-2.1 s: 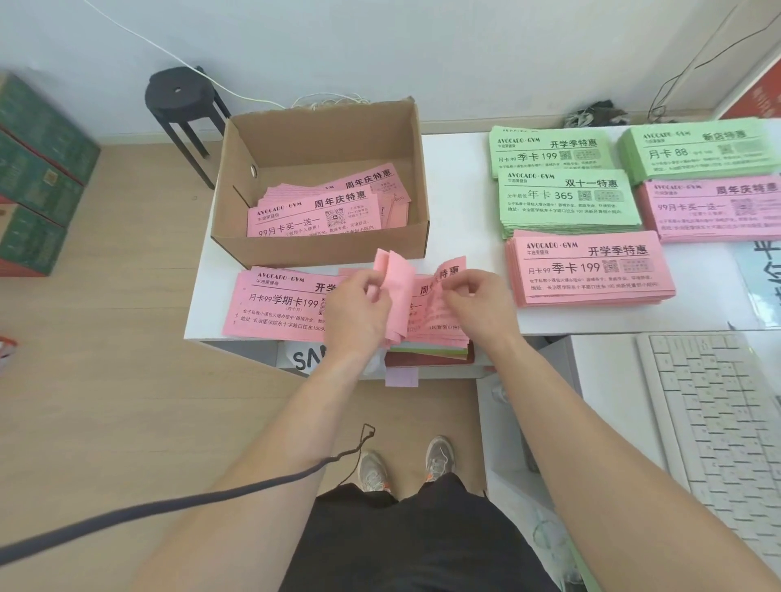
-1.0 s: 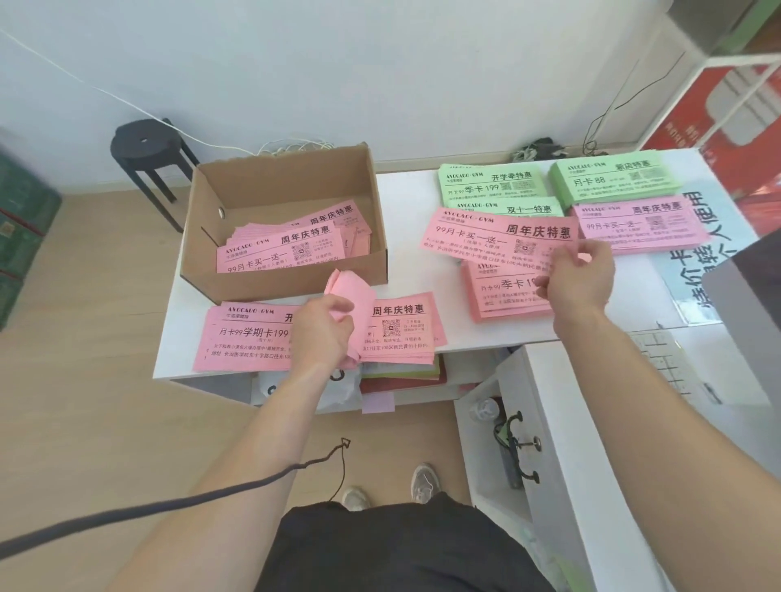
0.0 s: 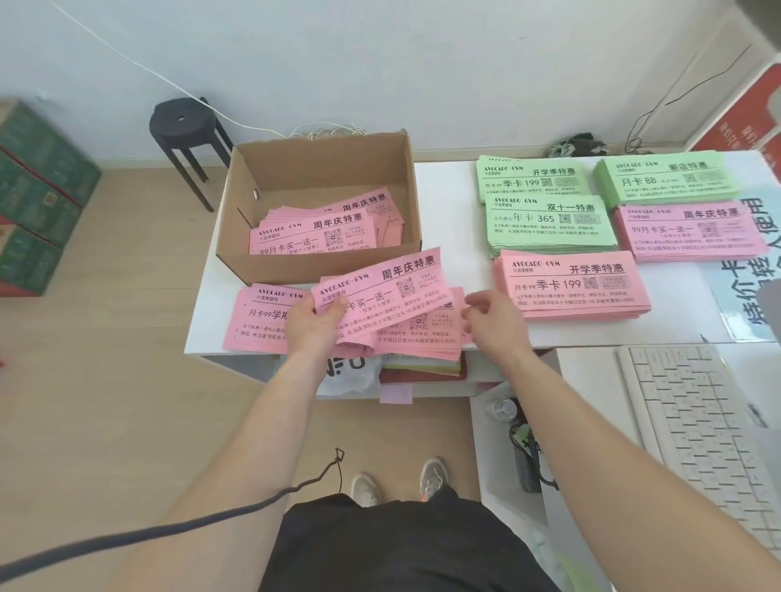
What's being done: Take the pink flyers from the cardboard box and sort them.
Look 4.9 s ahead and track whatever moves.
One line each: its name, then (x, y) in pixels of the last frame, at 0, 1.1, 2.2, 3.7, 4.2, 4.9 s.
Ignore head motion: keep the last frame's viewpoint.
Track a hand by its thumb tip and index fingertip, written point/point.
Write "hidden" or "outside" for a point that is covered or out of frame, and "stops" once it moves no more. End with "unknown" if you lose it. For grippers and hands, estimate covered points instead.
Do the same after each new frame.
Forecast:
bunch of pink anniversary flyers: (376, 303) (358, 305) stops
pink anniversary flyer: (382, 293) (363, 295) stops
salmon-pink anniversary flyer: (421, 330) (411, 323) (410, 325) (405, 335) (406, 337) (430, 327)
left hand: (342, 298)/(342, 299) (323, 304)/(320, 301) (323, 303)/(321, 300) (318, 308)/(318, 303) (318, 308)/(316, 304) (319, 301)/(317, 299)
right hand: (477, 309)/(468, 300) (441, 312)/(459, 311) (450, 308)/(464, 307) (440, 325)/(443, 300) (445, 316)/(445, 308) (471, 289)/(479, 295)

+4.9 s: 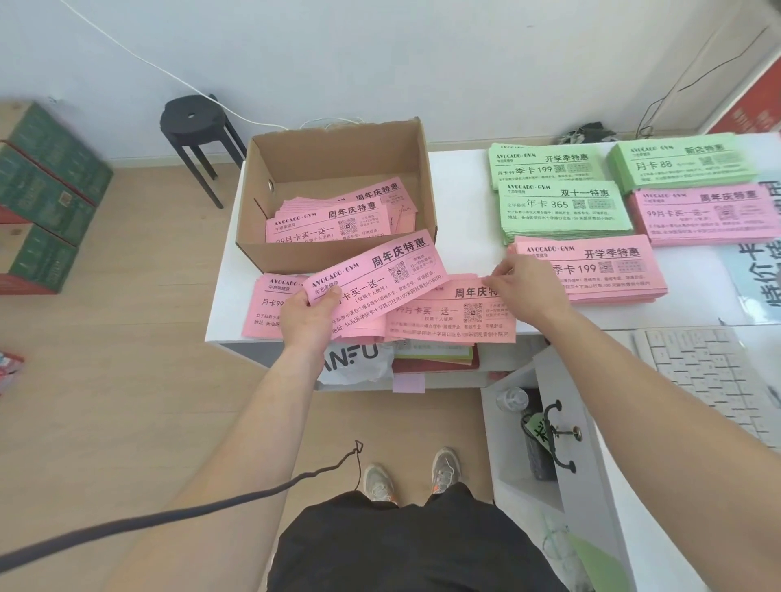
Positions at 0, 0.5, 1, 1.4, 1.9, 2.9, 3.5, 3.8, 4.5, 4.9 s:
bunch of pink anniversary flyers: (373, 288) (387, 290) (389, 329) (389, 298) (375, 291) (352, 323) (336, 349) (358, 334) (462, 300) (472, 294)
salmon-pink anniversary flyer: (448, 310) (537, 229) (418, 292) (392, 288) (375, 286) (352, 321) (336, 349) (358, 334) (462, 298) (474, 283)
loose pile of pink flyers: (440, 328) (440, 328) (440, 328) (440, 328) (430, 320) (436, 305) (425, 312) (438, 308) (429, 331) (429, 331)
left hand: (336, 288)/(335, 286) (351, 281)/(352, 285) (328, 274)/(350, 301) (346, 282)/(352, 285) (319, 284)/(330, 286) (304, 315)/(302, 307) (293, 335)/(296, 320) (311, 320)/(313, 307) (411, 283)/(419, 280) (420, 268)/(421, 273)
right hand: (487, 274)/(494, 280) (610, 236)/(604, 232) (459, 268)/(461, 269) (455, 250)/(453, 251) (450, 292)/(444, 299) (452, 331)/(437, 296) (455, 333)/(430, 302) (471, 310)/(465, 293) (509, 304)/(514, 291) (527, 280)/(519, 286)

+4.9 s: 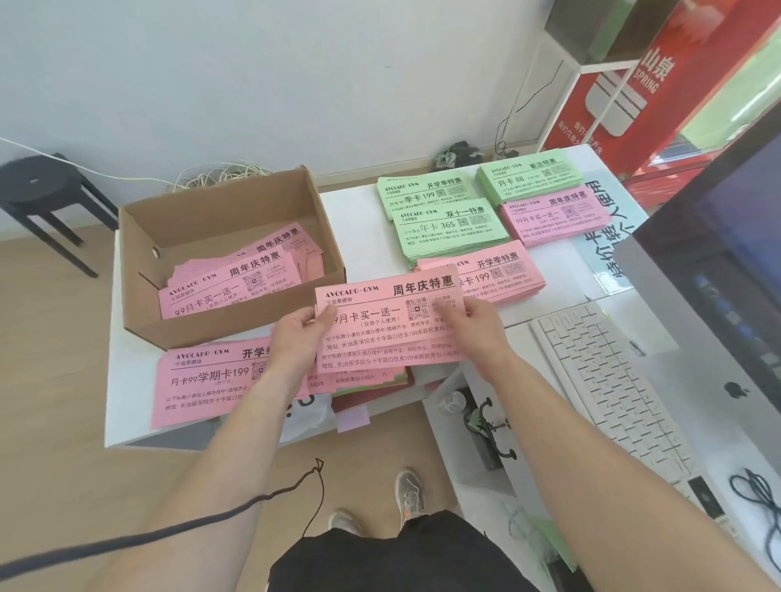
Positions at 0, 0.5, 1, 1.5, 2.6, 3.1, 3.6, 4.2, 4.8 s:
bunch of pink anniversary flyers: (390, 327) (390, 317) (413, 298) (484, 226) (561, 217) (562, 211) stops
salmon-pink anniversary flyer: (390, 316) (450, 251) (429, 288) (484, 226) (561, 217) (562, 211) stops
pink anniversary flyer: hidden hidden hidden hidden hidden (372, 315) (372, 315) (377, 320) (355, 313)
left hand: (338, 310)/(339, 315) (348, 314)/(344, 301) (350, 286)/(363, 282) (455, 218)/(449, 207) (438, 232)/(442, 230) (363, 380)/(340, 328) (374, 391)/(366, 325) (362, 390)/(366, 335) (365, 396)/(366, 340)
right hand: (436, 301)/(431, 307) (503, 265)/(492, 268) (475, 291)/(475, 280) (538, 219)/(538, 223) (550, 226)/(565, 229) (410, 331)/(400, 322) (404, 330)/(386, 309) (398, 333)/(383, 321) (379, 316)/(368, 299)

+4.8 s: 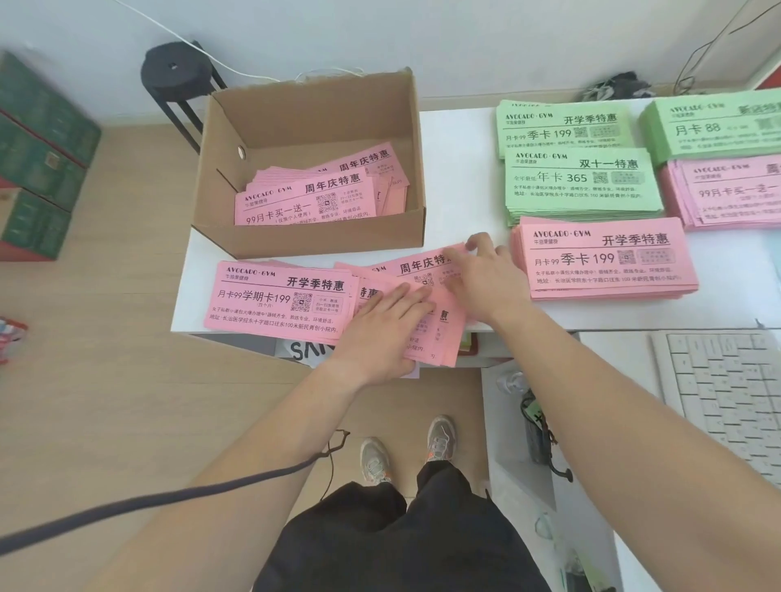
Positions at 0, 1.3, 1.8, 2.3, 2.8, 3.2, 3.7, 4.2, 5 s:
pink anniversary flyer: (417, 269) (517, 208) (540, 232) (602, 251) (731, 186) outside (780, 161) outside outside
loose pile of pink flyers: (415, 320) (421, 316) (434, 331) stops
left hand: (413, 359)/(431, 298) (402, 296)/(404, 289) (394, 273)/(406, 267) (528, 264)/(529, 228) (658, 181)/(653, 183) (699, 172)/(716, 162) (676, 155)/(697, 154) (690, 168)/(705, 171) (687, 182)/(692, 189)
right hand: (453, 274)/(446, 252) (601, 186)/(596, 178) (606, 213)/(602, 211) (633, 218)/(627, 210) (739, 202)/(736, 209) outside outside outside outside/(780, 186)

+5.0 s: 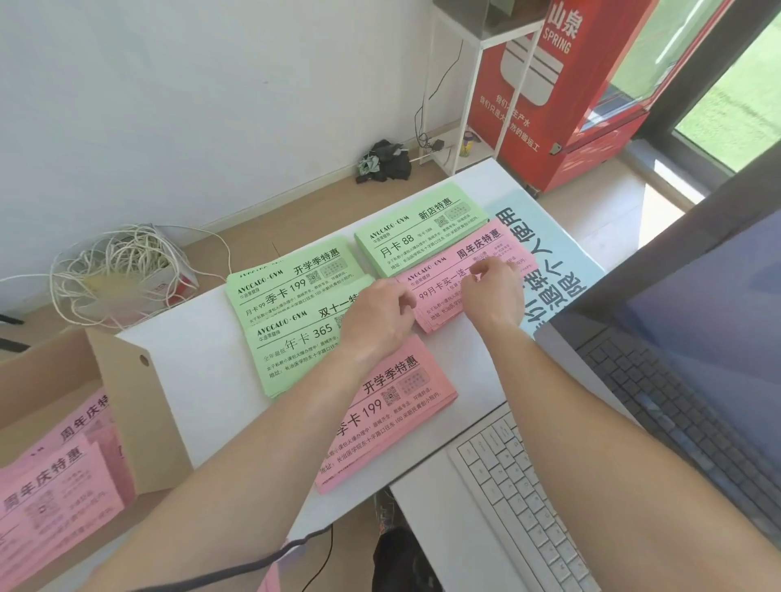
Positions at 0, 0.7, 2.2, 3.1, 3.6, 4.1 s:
pink anniversary flyer: (466, 271) (455, 291) stops
stack of pink semester-card flyers: outside outside outside (200, 574) (198, 572) (208, 561)
loose pile of pink flyers: (271, 577) (271, 577) (220, 516) (269, 568) (266, 558) (272, 543)
left hand: (404, 305)/(413, 306) outside/(105, 590) outside outside/(136, 546) outside/(131, 543) outside/(134, 552)
right hand: (477, 279)/(475, 268) (220, 550)/(227, 518) outside/(248, 521) outside/(213, 486) outside/(221, 497) (229, 554)/(235, 510)

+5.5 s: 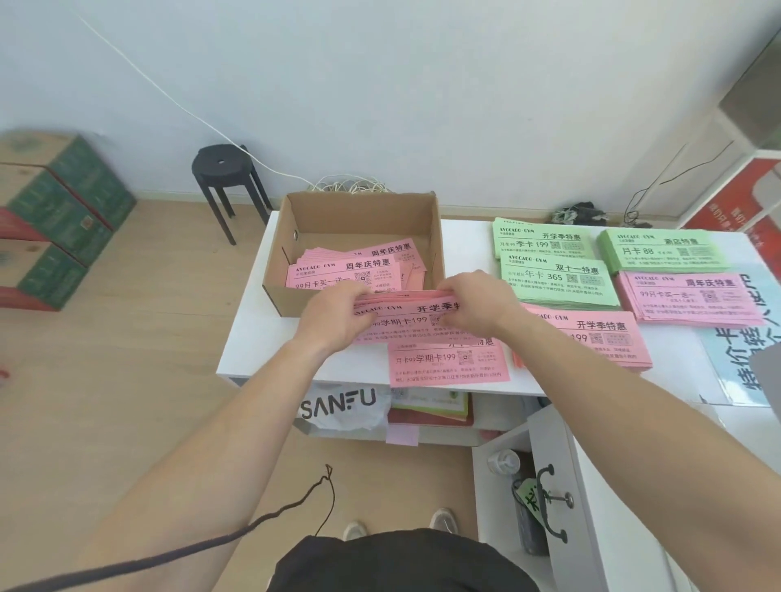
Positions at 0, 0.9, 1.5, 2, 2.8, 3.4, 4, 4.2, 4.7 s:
stack of pink semester-card flyers: (409, 317) (394, 326) (399, 329) (395, 324) (388, 323) (411, 337) (448, 371) (442, 372) (419, 374)
loose pile of pink flyers: (409, 317) (394, 326) (399, 329) (395, 324) (388, 323) (411, 337) (448, 371) (442, 372) (419, 374)
left hand: (375, 314)/(374, 304) (354, 336)/(341, 314) (354, 340)/(352, 320) (356, 337)/(349, 311) (349, 346)/(343, 318) (361, 353)/(363, 325) (406, 381)/(387, 353) (400, 385)/(384, 358) (381, 395)/(357, 371)
right hand: (443, 316)/(438, 304) (448, 333)/(446, 326) (439, 333)/(450, 300) (425, 339)/(424, 320) (423, 345)/(420, 323) (448, 358)/(449, 329) (483, 389)/(502, 369) (481, 390)/(500, 366) (463, 393)/(474, 367)

